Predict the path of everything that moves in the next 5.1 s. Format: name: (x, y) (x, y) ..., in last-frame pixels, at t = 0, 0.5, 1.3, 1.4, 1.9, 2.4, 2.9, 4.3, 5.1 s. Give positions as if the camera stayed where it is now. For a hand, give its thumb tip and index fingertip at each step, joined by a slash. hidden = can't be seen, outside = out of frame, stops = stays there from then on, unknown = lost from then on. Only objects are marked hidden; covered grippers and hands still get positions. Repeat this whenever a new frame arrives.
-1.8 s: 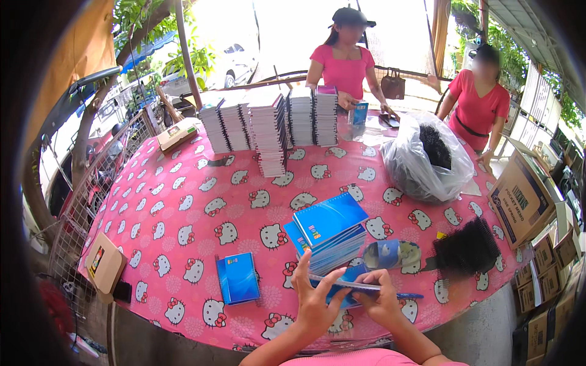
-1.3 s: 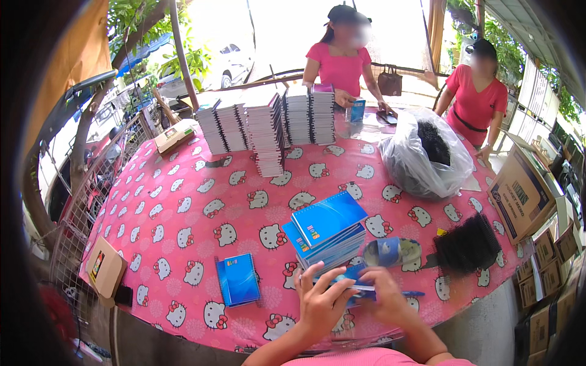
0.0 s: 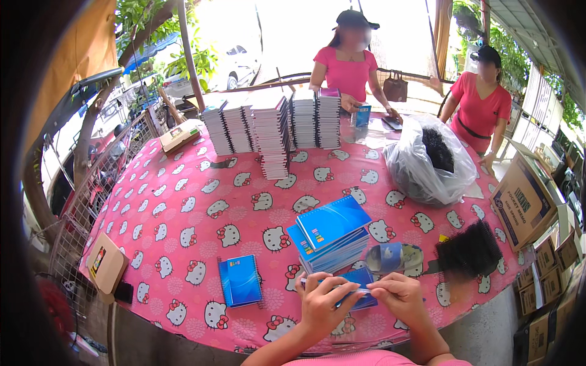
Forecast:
blue slide sandal: (394, 257) (394, 257) (394, 257) (394, 257) (394, 257) (393, 258) (404, 250) (400, 242) (391, 262)
black spiral binding coil: (368, 289) (378, 287) (368, 290) (367, 290) (367, 292) (367, 296) (377, 295) (362, 287) (353, 290)
left hand: (359, 294)/(355, 286) (361, 294)/(356, 285) (360, 295)/(358, 286) (360, 295)/(358, 285) (358, 295)/(354, 286) (361, 299)/(354, 289) (367, 298)/(357, 285) (328, 291)/(327, 277) (345, 298)/(347, 287)
right hand: (372, 294)/(372, 283) (377, 285)/(375, 272) (370, 296)/(376, 286) (370, 291)/(376, 283) (367, 294)/(373, 289) (406, 266)/(413, 251) (407, 254)/(415, 249) (400, 260)/(409, 250) (351, 299)/(357, 283)

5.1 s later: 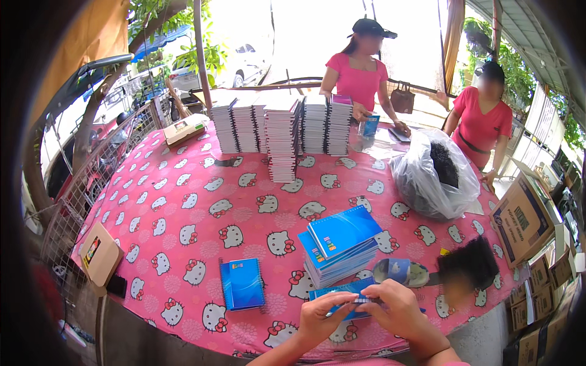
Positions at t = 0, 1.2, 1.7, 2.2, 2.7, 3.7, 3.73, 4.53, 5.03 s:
blue notebook: (354, 303) (352, 310) (343, 309) (248, 283) (252, 288) stops
blue notebook: (342, 292) (342, 292) (342, 292) (342, 292) (359, 299) (380, 302) (379, 302) (371, 297) (364, 299)
black spiral binding coil: (363, 299) (356, 309) (352, 305) (233, 281) (235, 286) stops
black spiral binding coil: hidden hidden hidden hidden hidden (450, 262) (450, 260) (391, 296) (391, 290)
left hand: (351, 306)/(354, 295) (346, 314)/(340, 303) (337, 312)/(329, 299) (235, 299)/(225, 293) (352, 293)/(350, 278) (359, 298)/(359, 292) (360, 298)/(359, 291) (366, 299)/(363, 291) (370, 303)/(365, 294)
right hand: (359, 308)/(366, 292) (356, 316)/(358, 306) (347, 315)/(344, 306) (415, 273)/(423, 264) (443, 270)/(450, 268) (444, 268)/(448, 262) (444, 267)/(448, 261) (393, 306)/(390, 288) (390, 291)/(391, 283)

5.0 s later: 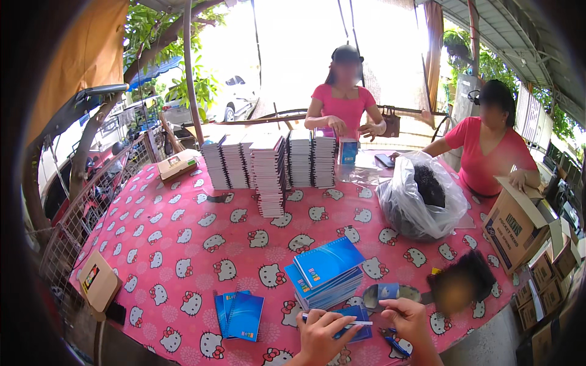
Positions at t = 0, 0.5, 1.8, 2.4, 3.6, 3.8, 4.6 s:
blue slide sandal: (392, 295) (392, 295) (392, 295) (392, 295) (421, 292) (407, 292) (375, 295)
blue notebook: (338, 323) (339, 323) (339, 323) (338, 324) (347, 324) (350, 325) (354, 323)
black spiral binding coil: (379, 314) (370, 321) (367, 321) (360, 322) (371, 324) (371, 325) (363, 319)
left hand: (359, 327)/(353, 319) (357, 325)/(352, 318) (355, 326)/(354, 317) (355, 326)/(354, 318) (364, 326)/(356, 307) (349, 323)/(341, 307) (328, 322)/(326, 311)
right hand: (379, 314)/(379, 307) (371, 326)/(373, 315) (364, 323)/(369, 316) (364, 322)/(368, 319) (389, 299)/(389, 289) (384, 301)/(384, 287) (381, 300)/(384, 285)

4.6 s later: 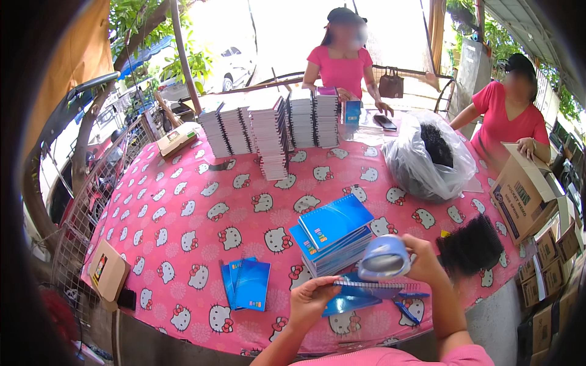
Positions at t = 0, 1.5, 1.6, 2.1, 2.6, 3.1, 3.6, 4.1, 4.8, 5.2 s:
blue slide sandal: (385, 258) (405, 265) stops
blue notebook: (364, 289) (338, 309) (326, 309) (234, 284) (237, 271) (247, 281) stops
blue notebook: (348, 303) (348, 303) (348, 303) (348, 303) (348, 303) (348, 303) (349, 293) (351, 289) (342, 290) (341, 288)
black spiral binding coil: (374, 285) (341, 308) (329, 308) (220, 279) (235, 260) (263, 282) stops
left hand: (337, 288)/(335, 276) (336, 313)/(326, 302) (332, 313)/(323, 302) (232, 302)/(220, 288) (238, 287)/(223, 271) (226, 287)/(218, 278) (272, 287)/(259, 267) (326, 299)/(315, 270) (355, 289)/(357, 284) (360, 286)/(355, 276)
right hand: (392, 264)/(395, 248) (350, 315)/(342, 307) (346, 316)/(336, 307) (302, 294)/(297, 266) (261, 271)/(240, 243) (255, 285)/(261, 253) (369, 279)/(380, 268) (364, 283)/(379, 274) (442, 256)/(452, 253) (450, 251)/(452, 244)

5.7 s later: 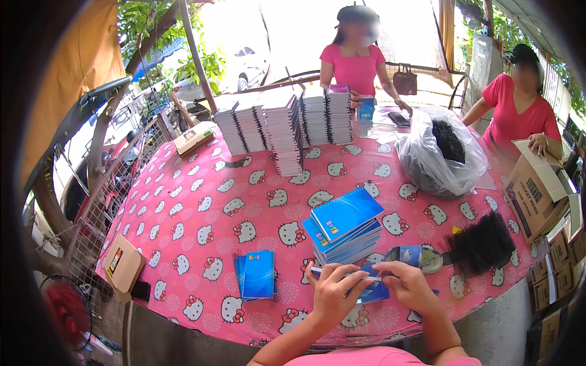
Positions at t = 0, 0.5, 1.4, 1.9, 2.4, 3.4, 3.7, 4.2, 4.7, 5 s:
blue slide sandal: (414, 258) (414, 258) (414, 258) (414, 258) (411, 260) (408, 251) (415, 262) (388, 255) (382, 254) (390, 251)
blue notebook: (348, 277) (348, 277) (349, 275) (351, 272) (350, 278) (367, 278) (366, 279) (368, 279) (374, 284) (374, 279)
black spiral binding coil: (377, 272) (379, 276) (374, 276) (374, 273) (374, 281) (387, 280) (383, 281) (383, 276) (385, 280) (381, 273)
left hand: (369, 281)/(364, 275) (369, 282)/(363, 276) (363, 281)/(358, 273) (361, 277)/(359, 273) (363, 284)/(359, 275) (379, 282)/(372, 266) (373, 281)/(366, 266) (354, 275)/(342, 255) (349, 275)/(347, 259) (346, 277)/(346, 264)
right hand: (383, 279)/(381, 273) (383, 272)/(383, 267) (372, 281)/(380, 269) (372, 277)/(378, 269) (416, 263)/(425, 250) (402, 263)/(405, 248) (397, 262)/(399, 248) (387, 267)/(385, 245) (387, 262)/(387, 244) (388, 260)/(389, 244)

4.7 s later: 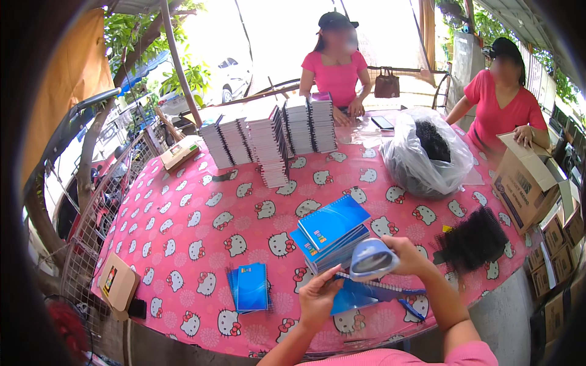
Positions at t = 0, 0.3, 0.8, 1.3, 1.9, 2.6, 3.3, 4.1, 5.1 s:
blue slide sandal: (373, 259) (381, 255) (395, 261) stops
blue-handled pliers: (408, 304) (408, 304) (407, 303) (384, 315) (400, 300) (415, 302) (415, 302) (415, 302) hidden
blue notebook: (366, 289) (366, 285) (353, 279) (359, 284) (337, 289) (242, 286) stops
blue notebook: (352, 301) (352, 301) (352, 301) (352, 301) (352, 301) (352, 295) (350, 296) (343, 290) (337, 288)
black spiral binding coil: (377, 285) (373, 278) (365, 278) (371, 285) (341, 285) (255, 282) stops
black spiral binding coil: hidden hidden hidden hidden hidden hidden hidden (453, 245) (374, 280)
left hand: (341, 282)/(338, 266) (339, 284)/(337, 271) (352, 296)/(349, 293) (360, 307)/(357, 303) (312, 301)/(307, 297) (237, 295)/(224, 292) (340, 306)/(333, 279) (355, 292)/(353, 285) (358, 290)/(355, 280)
right hand: (378, 267)/(377, 250) (379, 265)/(379, 249) (404, 289)/(413, 271) (384, 326)/(389, 305) (400, 312)/(405, 295) (367, 285)/(376, 273) (361, 299)/(370, 290) (442, 255)/(449, 247) (378, 283)/(378, 276)

